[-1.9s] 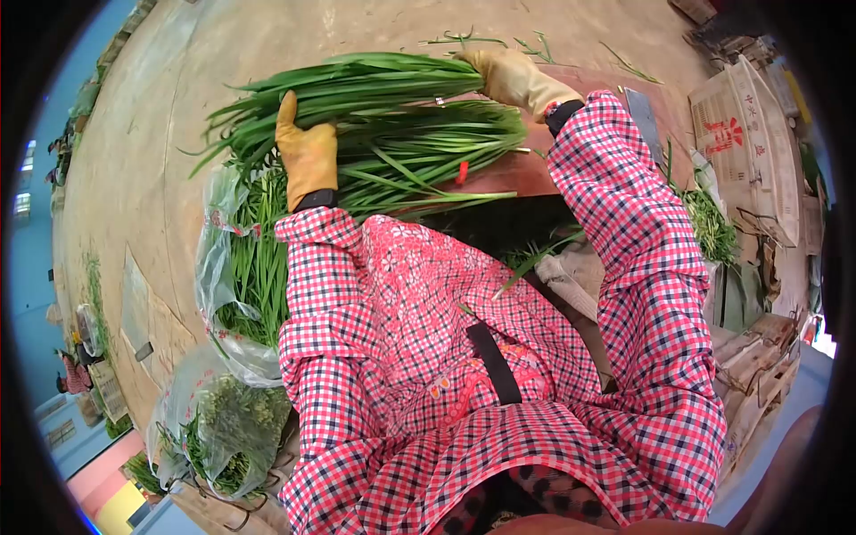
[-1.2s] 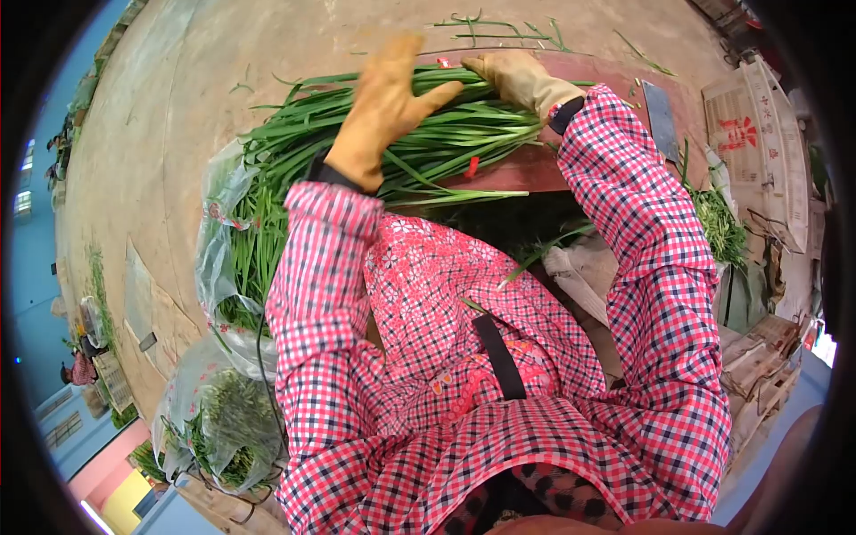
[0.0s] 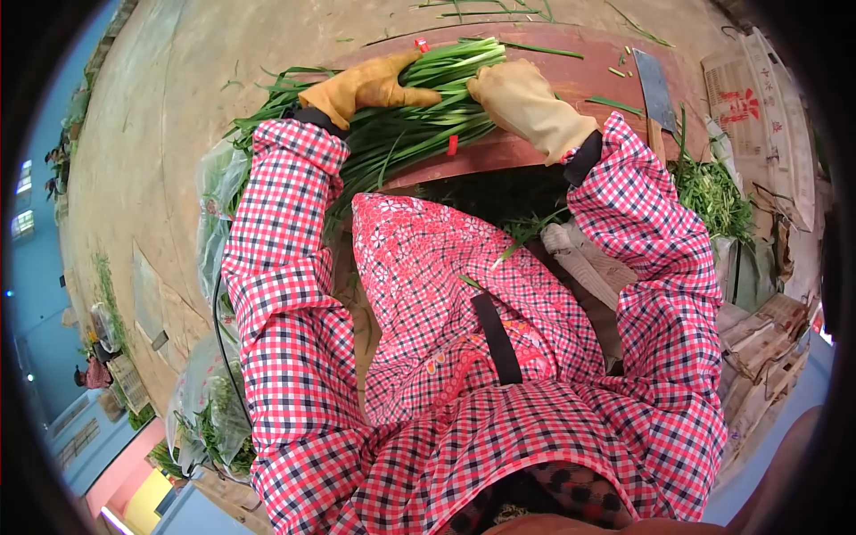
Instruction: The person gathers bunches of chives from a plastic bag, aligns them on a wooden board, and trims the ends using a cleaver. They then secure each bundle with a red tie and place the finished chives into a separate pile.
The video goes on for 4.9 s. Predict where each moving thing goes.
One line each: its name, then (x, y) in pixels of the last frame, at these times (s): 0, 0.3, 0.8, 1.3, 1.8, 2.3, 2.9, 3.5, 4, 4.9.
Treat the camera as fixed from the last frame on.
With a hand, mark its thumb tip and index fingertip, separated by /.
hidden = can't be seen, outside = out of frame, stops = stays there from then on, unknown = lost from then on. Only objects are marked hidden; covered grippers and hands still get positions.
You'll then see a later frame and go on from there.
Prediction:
large bundle of chives: (374, 118) (387, 108) (431, 57) (367, 88) (371, 84) (375, 92) (380, 90) (393, 89) (384, 107) (387, 123)
red tie: (421, 45) (421, 45) (421, 45) (421, 45) (421, 45) (421, 45) (421, 45) (466, 19) (435, 45) (435, 45)
left hand: (436, 104)/(432, 64) (429, 150)/(444, 66) (468, 112)/(472, 30) (438, 125)/(432, 45) (436, 120)/(437, 44) (433, 123)/(436, 61) (434, 116)/(440, 70) (450, 111)/(461, 61) (443, 138)/(448, 73) (447, 140)/(440, 80)
right hand: (492, 98)/(487, 93) (484, 108)/(485, 109) (544, 63)/(543, 52) (446, 34)/(461, 34) (456, 36)/(462, 43) (499, 107)/(483, 31) (497, 50)/outside outside (483, 128)/(471, 62) (498, 90)/(494, 33)

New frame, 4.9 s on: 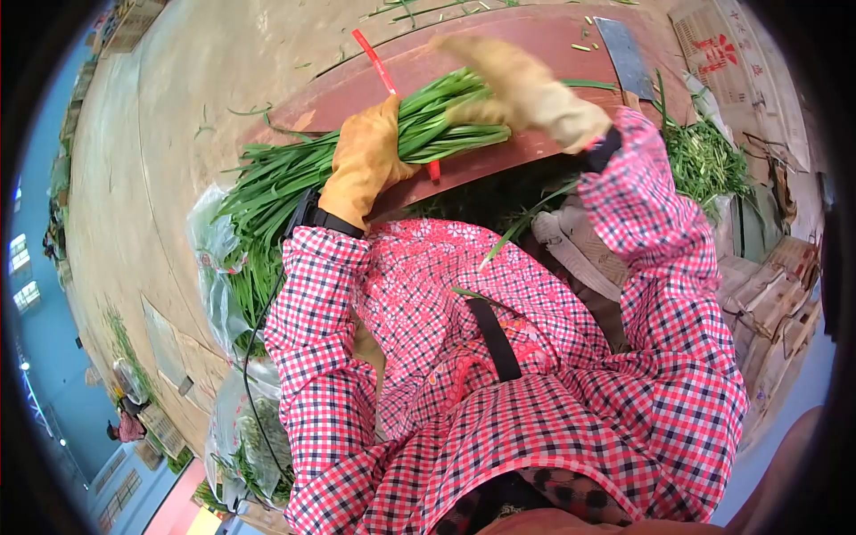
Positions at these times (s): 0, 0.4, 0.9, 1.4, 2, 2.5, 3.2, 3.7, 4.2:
large bundle of chives: (354, 154) (350, 144) (342, 150) (343, 149) (395, 123) (378, 125) (335, 170) (342, 187) (343, 184)
left hand: (419, 162)/(401, 98) (404, 153)/(395, 99) (408, 159)/(388, 96) (413, 148)/(397, 103) (449, 132)/(452, 98) (450, 129)/(439, 84) (425, 169)/(419, 134) (245, 302)/(245, 290) (234, 247)/(226, 246)
right hand: (463, 108)/(449, 41) (502, 77)/(501, 52) (477, 105)/(460, 87) (488, 90)/(481, 76) (403, 88)/(423, 92) (473, 115)/(446, 77) (444, 169)/(401, 88) (441, 182)/(399, 126) (439, 189)/(401, 123)

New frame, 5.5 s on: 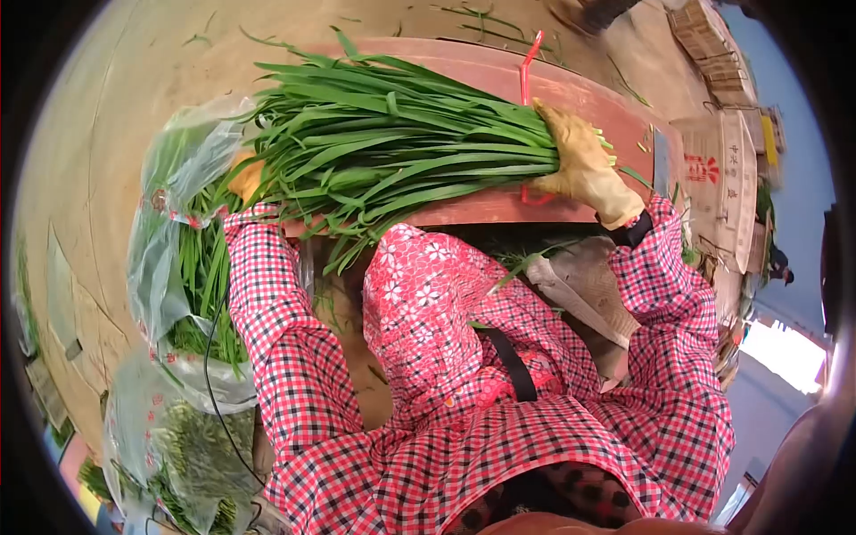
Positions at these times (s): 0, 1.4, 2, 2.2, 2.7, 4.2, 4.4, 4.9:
large bundle of chives: (421, 140) (436, 174) (477, 182) (485, 179) (509, 164) (706, 295) stops
leafy bunch of chives: hidden (187, 372) (283, 455) (283, 454) outside (663, 338) (692, 317) (723, 234)
clear plastic bag of chives: (194, 247) (208, 314) (213, 319) (213, 313) (275, 263) stops
left hand: (262, 165)/(255, 164) (165, 346)/(144, 337) (289, 442)/(278, 410) (270, 435)/(250, 410) outside/(169, 494) (619, 440)/(626, 432) (648, 421)/(670, 409) (725, 310)/(725, 278)
right hand: (533, 184)/(537, 102) (554, 234)/(564, 157) (596, 260)/(621, 180) (592, 262)/(617, 193) (603, 247)/(628, 180) (682, 391)/(614, 379) (692, 347)/(653, 337) (686, 296)/(699, 248)

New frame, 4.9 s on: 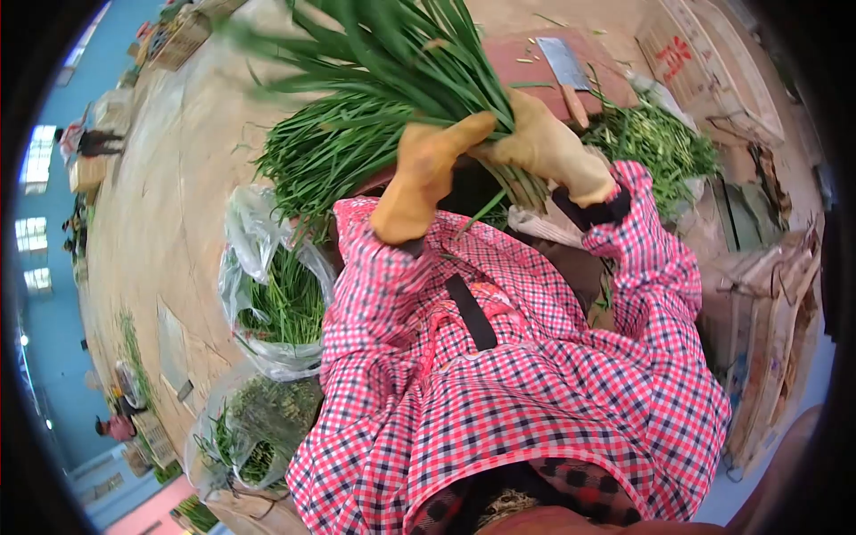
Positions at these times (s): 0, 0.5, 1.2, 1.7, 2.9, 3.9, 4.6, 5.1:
leafy bunch of chives: (441, 80) outside (274, 135) (408, 117) (260, 256) (300, 192) (305, 166) (379, 236)
left hand: (490, 127)/(486, 105) (474, 29)/outside (379, 97)/(371, 56) (493, 129)/(474, 93) (253, 288)/(245, 219) (284, 217)/(274, 159) (336, 185)/(338, 119) (381, 249)/(390, 199)
right hand: (474, 147)/(470, 104) (451, 31)/(435, 3) (348, 121)/(324, 60) (429, 38)/(417, 26) outside (456, 197)/(441, 169) (477, 157)/(462, 133) (456, 251)/(451, 243)

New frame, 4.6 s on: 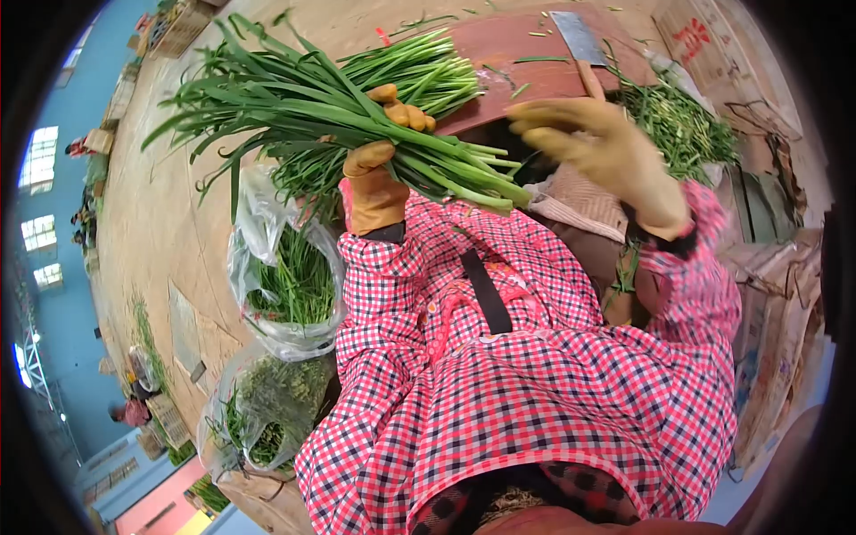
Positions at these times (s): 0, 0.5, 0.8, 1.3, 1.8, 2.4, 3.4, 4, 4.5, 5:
leafy bunch of chives: (350, 127) (414, 210) (404, 217) (367, 228) (356, 218) (337, 199) (332, 193) (348, 186) (355, 177) (358, 173)
left hand: (383, 150)/(389, 82) (416, 224)/(427, 174) (403, 227)/(411, 182) (373, 230)/(385, 202) (371, 217)/(375, 194) (389, 200)/(391, 189) (351, 196)/(363, 176) (382, 187)/(366, 166) (395, 173)/(369, 151) (402, 174)/(375, 147)
right hand: (535, 137)/(519, 112) (492, 232)/(486, 224) (483, 242)/(481, 226) (470, 279)/(466, 260) (492, 269)/(498, 258) (397, 220)/(391, 198) (382, 208)/(377, 185) (436, 170)/(426, 167) (443, 181)/(442, 154) (434, 174)/(441, 135)

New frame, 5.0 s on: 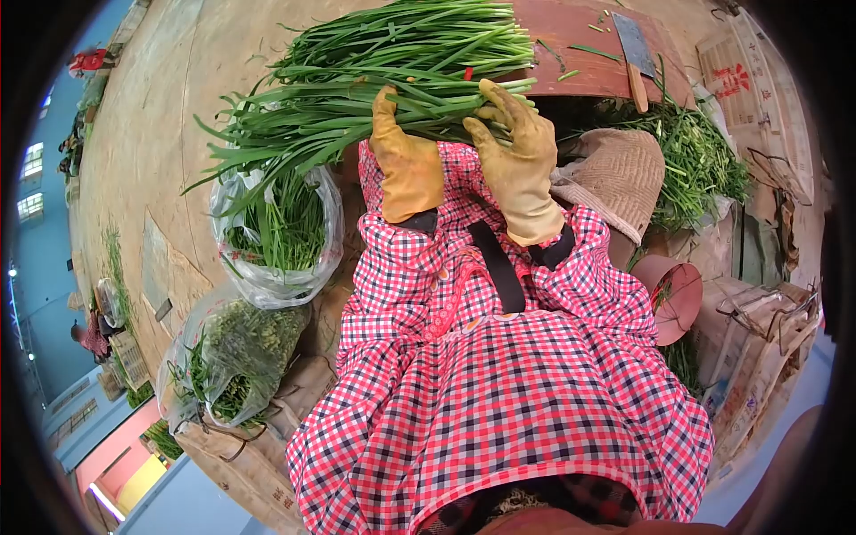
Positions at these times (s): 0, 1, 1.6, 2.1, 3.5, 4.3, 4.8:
leafy bunch of chives: (374, 112) (360, 102) (295, 184) (384, 194) (516, 88) (485, 76) (485, 73)
cleaver with wooden handle: (634, 53) (634, 53) (634, 53) (634, 53) outside outside outside
left hand: (427, 120)/(398, 86) (373, 92)/(384, 76) (311, 206)/(326, 159) (449, 238)/(401, 127) (575, 65)/(571, 54) (535, 44)/(530, 33) (536, 46)/(530, 32)
right hand: (470, 124)/(488, 80) (540, 129)/(555, 45) (428, 183)/(400, 148) (476, 153)/(451, 134) (680, 31)/(689, 23) (665, 65)/(665, 50) (663, 54)/(660, 43)

